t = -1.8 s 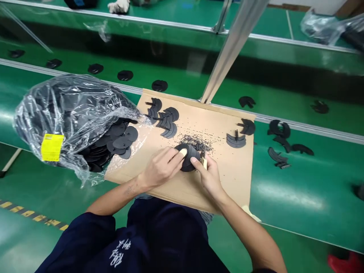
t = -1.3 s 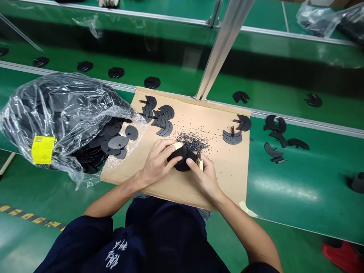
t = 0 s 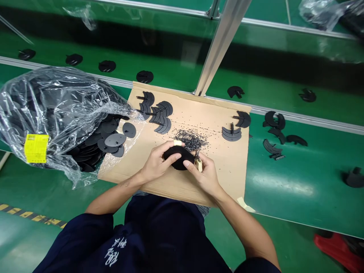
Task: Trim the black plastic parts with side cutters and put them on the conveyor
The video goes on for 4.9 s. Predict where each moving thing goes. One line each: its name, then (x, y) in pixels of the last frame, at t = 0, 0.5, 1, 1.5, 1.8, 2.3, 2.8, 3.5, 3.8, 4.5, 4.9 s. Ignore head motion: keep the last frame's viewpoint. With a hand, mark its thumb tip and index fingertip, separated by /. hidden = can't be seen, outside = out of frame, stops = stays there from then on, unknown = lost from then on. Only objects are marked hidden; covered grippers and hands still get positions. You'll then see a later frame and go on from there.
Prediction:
side cutters with cream handles: (198, 162) (202, 170) (201, 173) (203, 174) (204, 171) (199, 180) (201, 167) (195, 156) (198, 152) (195, 161) (203, 156)
curved black plastic part with stem: (183, 159) (180, 161) (181, 166) (182, 167) (181, 166) (181, 178) (181, 161) (185, 156) (182, 153) (186, 152) (182, 156)
flat black oval plate: (177, 157) (178, 163) (178, 168) (178, 169) (177, 168) (175, 184) (177, 162) (181, 157) (179, 155) (184, 153) (181, 158)
left hand: (180, 152)/(183, 145) (183, 164)/(186, 153) (181, 165)/(186, 160) (185, 175)/(188, 161) (181, 173)/(187, 162) (184, 176)/(180, 176) (187, 166)/(186, 155) (188, 157)/(190, 151) (188, 156)/(190, 149) (186, 151)/(190, 148) (176, 152)/(184, 149)
right hand: (182, 160)/(186, 161) (191, 164)/(185, 162) (191, 168)/(186, 166) (191, 168)/(188, 167) (189, 168)/(188, 164) (188, 175)/(186, 179) (194, 161)/(189, 160) (199, 151)/(195, 155) (206, 151)/(200, 152) (201, 154)/(195, 157) (205, 153)/(199, 151)

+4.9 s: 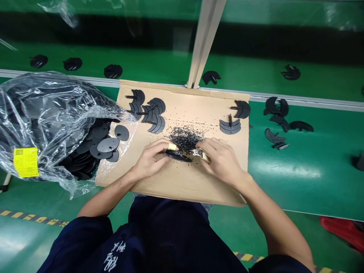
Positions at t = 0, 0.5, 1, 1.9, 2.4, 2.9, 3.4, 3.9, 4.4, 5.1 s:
side cutters with cream handles: (200, 154) (191, 156) (194, 149) (202, 148) (205, 151) (213, 143) (211, 143) (237, 155) (226, 155) (191, 154)
curved black plastic part with stem: (179, 155) (182, 157) (182, 153) (184, 134) (158, 100) (137, 73) stops
flat black oval plate: (177, 157) (181, 160) (179, 155) (182, 135) (157, 100) (137, 73) stops
curved black plastic part with stem: (211, 77) (211, 77) (211, 77) (211, 77) (211, 77) (201, 104) (189, 136) (213, 154) (206, 154) (175, 161)
left hand: (171, 152)/(178, 149) (176, 153)/(183, 151) (180, 155)/(186, 148) (178, 125)/(181, 126) (174, 70)/(171, 72) unknown
right hand: (202, 151)/(196, 149) (198, 149)/(192, 152) (204, 147)/(198, 148) (201, 144)/(198, 141) (207, 151)/(204, 142) (218, 145)/(206, 137) (198, 143)/(196, 133) (218, 155)/(225, 156) (208, 153)/(217, 158) (174, 159)/(179, 153)

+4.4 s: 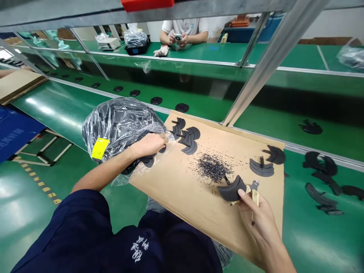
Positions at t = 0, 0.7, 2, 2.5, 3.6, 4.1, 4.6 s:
side cutters with cream handles: (255, 195) (222, 182) (224, 190) (218, 192) (223, 200) (216, 188) (214, 187)
curved black plastic part with stem: (232, 190) (202, 185) (205, 183) (202, 183) (202, 191) (202, 184) (204, 183)
flat black oval plate: hidden (197, 179) (200, 181) (200, 184) (199, 191) (200, 184) (203, 183)
left hand: (164, 143)/(163, 145) (191, 181)/(203, 173) (202, 177)/(202, 166) (203, 187)/(205, 177) (205, 196)/(210, 186) (208, 191)/(209, 182) (209, 188)/(209, 180)
right hand: (238, 187)/(244, 197) (208, 181)/(209, 179) (209, 182)/(212, 182) (209, 190)/(206, 183) (210, 194)/(209, 190) (218, 185)/(212, 180) (220, 179)/(216, 185)

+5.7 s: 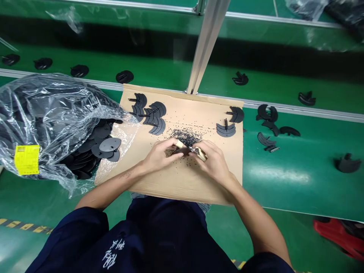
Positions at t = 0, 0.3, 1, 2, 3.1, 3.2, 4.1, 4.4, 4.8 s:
side cutters with cream handles: (198, 153) (190, 169) (190, 156) (207, 152) (208, 154) (207, 154) (209, 156) (221, 155) (215, 149)
curved black plastic part with stem: (181, 152) (181, 156) (179, 159) (182, 152) (163, 84) (162, 84) (149, 79) stops
flat black oval plate: (179, 152) (180, 156) (178, 161) (179, 153) (163, 84) (162, 84) (149, 79) stops
curved black plastic part with stem: (241, 79) (241, 79) (241, 79) (241, 79) (241, 79) (241, 79) (275, 83) (242, 149) (193, 153)
left hand: (182, 151)/(184, 148) (175, 153)/(184, 150) (179, 156)/(183, 151) (182, 154)/(184, 150) (171, 80)/(169, 84) (176, 85)/(171, 90) (245, 87)/(243, 85) (206, 136)/(205, 140) (123, 139)/(125, 140)
right hand: (191, 151)/(191, 151) (193, 158)/(187, 158) (195, 149)/(189, 149) (196, 151)/(196, 146) (210, 150)/(207, 150) (210, 151)/(206, 151) (215, 152)/(209, 150) (217, 148)/(215, 141) (199, 146)/(204, 149)

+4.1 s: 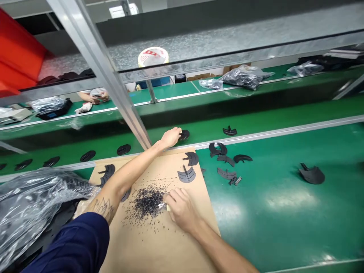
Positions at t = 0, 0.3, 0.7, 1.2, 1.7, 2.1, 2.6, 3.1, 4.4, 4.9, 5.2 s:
side cutters with cream handles: (165, 206) (166, 203) (155, 199) (143, 205) (135, 214) (131, 219) (135, 217) (134, 219) (127, 237) stops
curved black plastic part with stem: (184, 135) (159, 192) (146, 198) (133, 212) (126, 221) (123, 225) (123, 220) (121, 220) (109, 235) (109, 238) (111, 238)
flat black oval plate: hidden hidden hidden (88, 217) (111, 218) (111, 225) (114, 221) (114, 222) (103, 238) (103, 242) (104, 243)
left hand: (180, 137)/(180, 136) (152, 187)/(153, 191) (72, 217)/(75, 217) (77, 222)/(82, 221) (106, 235)/(109, 228) (113, 222)/(118, 212) (110, 216)/(108, 209) (107, 217)/(107, 213) (103, 240)/(108, 224) (105, 242)/(106, 229) (108, 245)/(113, 229)
right hand: (170, 200)/(164, 199) (163, 196)/(156, 190) (140, 200)/(150, 201) (125, 208)/(139, 204) (115, 219)/(129, 214) (111, 225)/(127, 222) (117, 218)/(128, 214) (115, 220)/(127, 216) (121, 233)/(110, 233) (120, 234)/(110, 235) (115, 238)/(110, 237)

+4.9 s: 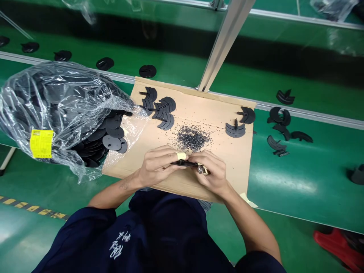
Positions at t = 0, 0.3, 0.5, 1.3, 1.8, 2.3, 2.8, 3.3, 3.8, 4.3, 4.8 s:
side cutters with cream handles: (202, 170) (204, 170) (204, 168) (197, 154) (196, 156) (200, 147) (194, 157) (199, 152) (195, 155) (198, 149) (208, 149)
curved black plastic part with stem: (184, 163) (185, 164) (186, 161) (190, 151) (190, 154) (193, 148) (190, 147) (190, 152) (189, 156) (190, 151) (193, 150)
flat black oval plate: (181, 165) (181, 165) (183, 162) (186, 152) (187, 155) (191, 149) (189, 148) (189, 154) (188, 159) (188, 152) (191, 152)
left hand: (186, 166)/(191, 157) (189, 169)/(192, 159) (188, 163)/(192, 155) (192, 156)/(193, 149) (193, 159)/(194, 152) (195, 151)/(197, 146) (185, 145)/(192, 144) (181, 149)/(192, 146) (182, 152)/(192, 149) (187, 152)/(192, 148) (191, 149)/(186, 152)
right hand: (192, 163)/(186, 162) (188, 165)/(186, 163) (190, 165)/(189, 161) (199, 146)/(196, 146) (201, 146)/(198, 152) (211, 144)/(205, 147) (202, 148)/(196, 153) (203, 149)/(196, 146) (202, 145)/(199, 152) (210, 145)/(203, 147) (194, 149)/(197, 149)

